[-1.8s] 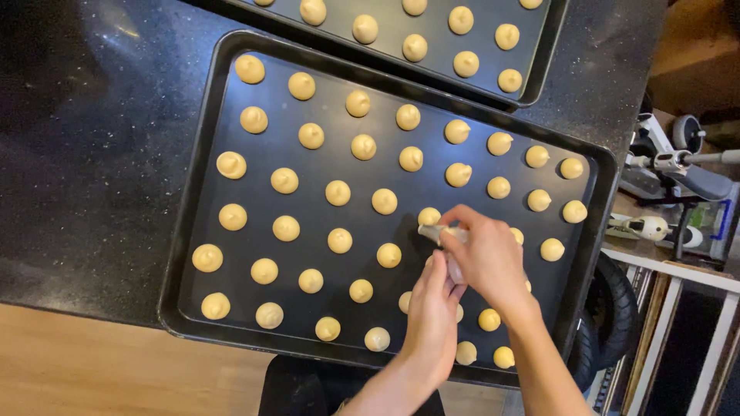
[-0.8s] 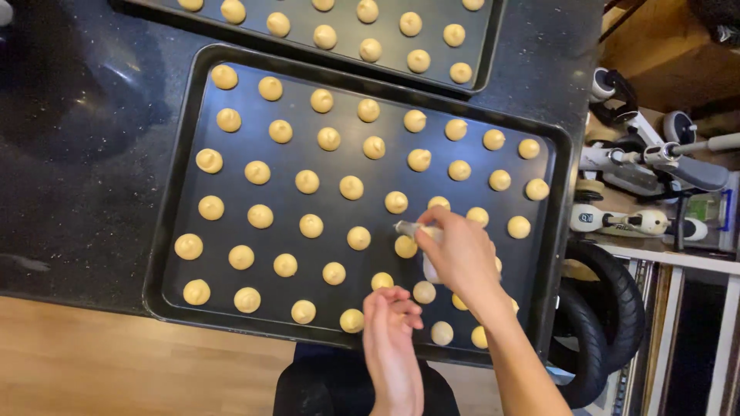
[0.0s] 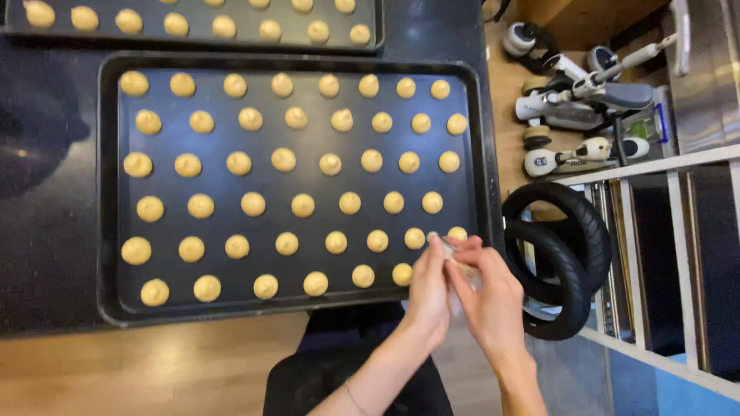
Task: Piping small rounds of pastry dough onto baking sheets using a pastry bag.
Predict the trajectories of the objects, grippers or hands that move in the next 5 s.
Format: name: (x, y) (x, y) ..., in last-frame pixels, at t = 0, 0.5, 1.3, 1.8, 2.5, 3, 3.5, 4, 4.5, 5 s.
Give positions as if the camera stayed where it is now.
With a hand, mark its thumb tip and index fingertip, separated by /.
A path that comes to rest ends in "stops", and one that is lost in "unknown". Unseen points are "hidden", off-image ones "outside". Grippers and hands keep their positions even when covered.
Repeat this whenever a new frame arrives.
clear pastry bag with metal tip: (460, 272) (435, 212) (422, 206) (434, 196) (398, 187) (482, 201) (397, 247) (280, 301) (465, 348) (595, 369)
left hand: (434, 237)/(460, 245) (409, 204)/(427, 204) (407, 200)/(427, 195) (418, 218)/(429, 206) (412, 295)/(414, 281) (382, 318)/(408, 304) (349, 309)/(364, 295) (256, 289)/(280, 271) (484, 297)/(498, 308) outside/(588, 413)
right hand: (451, 268)/(456, 263) (422, 213)/(429, 203) (417, 208)/(422, 199) (430, 194)/(421, 194) (394, 189)/(389, 187) (464, 192)/(461, 185) (383, 230)/(387, 222) (288, 289)/(289, 287) (469, 346)/(459, 349) (645, 326)/(616, 326)

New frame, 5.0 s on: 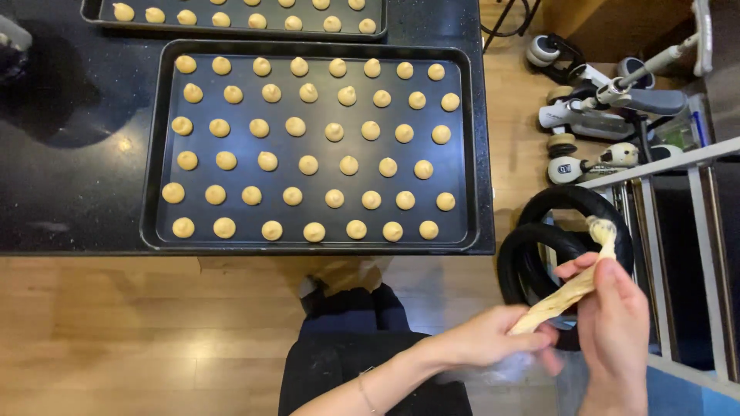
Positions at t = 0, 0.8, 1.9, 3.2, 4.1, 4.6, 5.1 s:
clear pastry bag with metal tip: (557, 302) (489, 284) (576, 285) outside outside (437, 36) (427, 40)
left hand: (548, 344)/(549, 342) (460, 358)/(446, 375) (458, 324)/(435, 342) outside outside (415, 43)/(415, 39) (408, 53)/(414, 43)
right hand: (606, 261)/(579, 264) (479, 336)/(479, 344) (585, 295)/(607, 299) outside outside/(460, 2) (442, 43)/(434, 41) (434, 37)/(429, 37)

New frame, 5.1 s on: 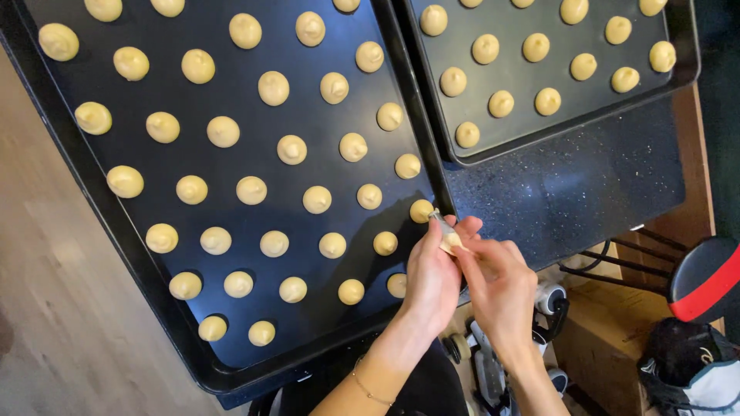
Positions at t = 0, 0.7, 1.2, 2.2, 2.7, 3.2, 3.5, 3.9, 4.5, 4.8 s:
clear pastry bag with metal tip: (454, 243) (456, 241) (456, 238) (458, 238) (457, 238) (466, 235) (461, 210) (491, 238) (465, 296) (460, 286)
left hand: (432, 220)/(451, 221) (430, 223)/(451, 226) (435, 226)/(454, 230) (439, 223)/(458, 230) (443, 223)/(460, 234) (439, 282)/(449, 266) (398, 324)/(408, 303) (410, 308)/(423, 296) (450, 264)/(474, 280) (447, 266)/(466, 278)
right hand: (458, 254)/(458, 246) (448, 237)/(454, 231) (443, 237)/(463, 232) (450, 236)/(458, 233) (451, 237)/(455, 231) (451, 233)/(452, 226) (451, 206)/(452, 201) (475, 233)/(483, 231) (463, 299)/(463, 292) (453, 294)/(460, 292)

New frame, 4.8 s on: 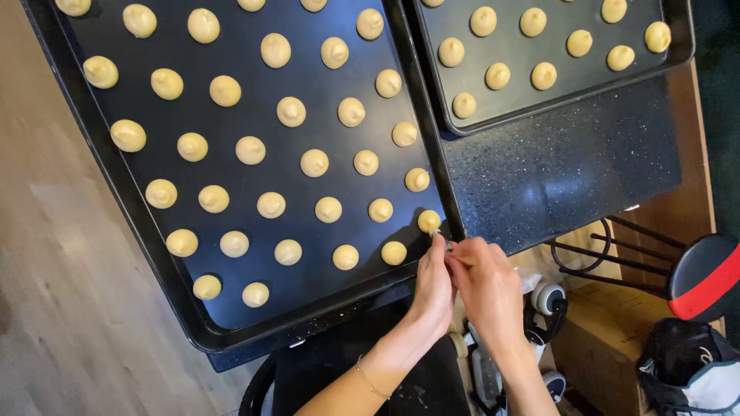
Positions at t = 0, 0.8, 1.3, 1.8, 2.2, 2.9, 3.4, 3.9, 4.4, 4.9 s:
clear pastry bag with metal tip: (453, 253) (458, 249) (462, 252) (470, 218) (480, 240) (522, 279) (485, 176) (440, 148) (474, 161) (396, 168)
left hand: (441, 234)/(460, 247) (450, 233)/(470, 243) (443, 254)/(458, 258) (422, 299)/(432, 289) (397, 294)/(409, 286) (496, 249)/(530, 240) (464, 153)/(494, 151) (423, 108)/(454, 124) (455, 126)/(482, 122) (381, 142)/(407, 151)
right hand: (445, 258)/(453, 256) (442, 242)/(454, 241) (449, 248)/(460, 248) (457, 215)/(461, 213) (470, 238)/(475, 235) (513, 260)/(514, 260) (464, 181)/(470, 172) (428, 154)/(439, 145) (453, 166)/(462, 157) (390, 172)/(402, 165)

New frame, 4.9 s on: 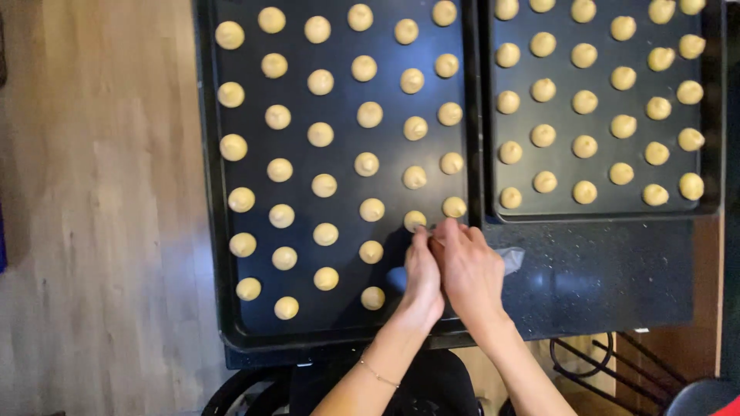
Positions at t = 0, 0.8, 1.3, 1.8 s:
clear pastry bag with metal tip: (441, 239) (442, 239) (441, 209) (475, 247)
left hand: (436, 215)/(453, 227) (431, 235)/(450, 243) (399, 291)/(408, 281) (379, 292)/(390, 298)
right hand: (433, 240)/(446, 238) (436, 241)/(441, 236) (438, 208)/(437, 200) (467, 247)/(466, 237)

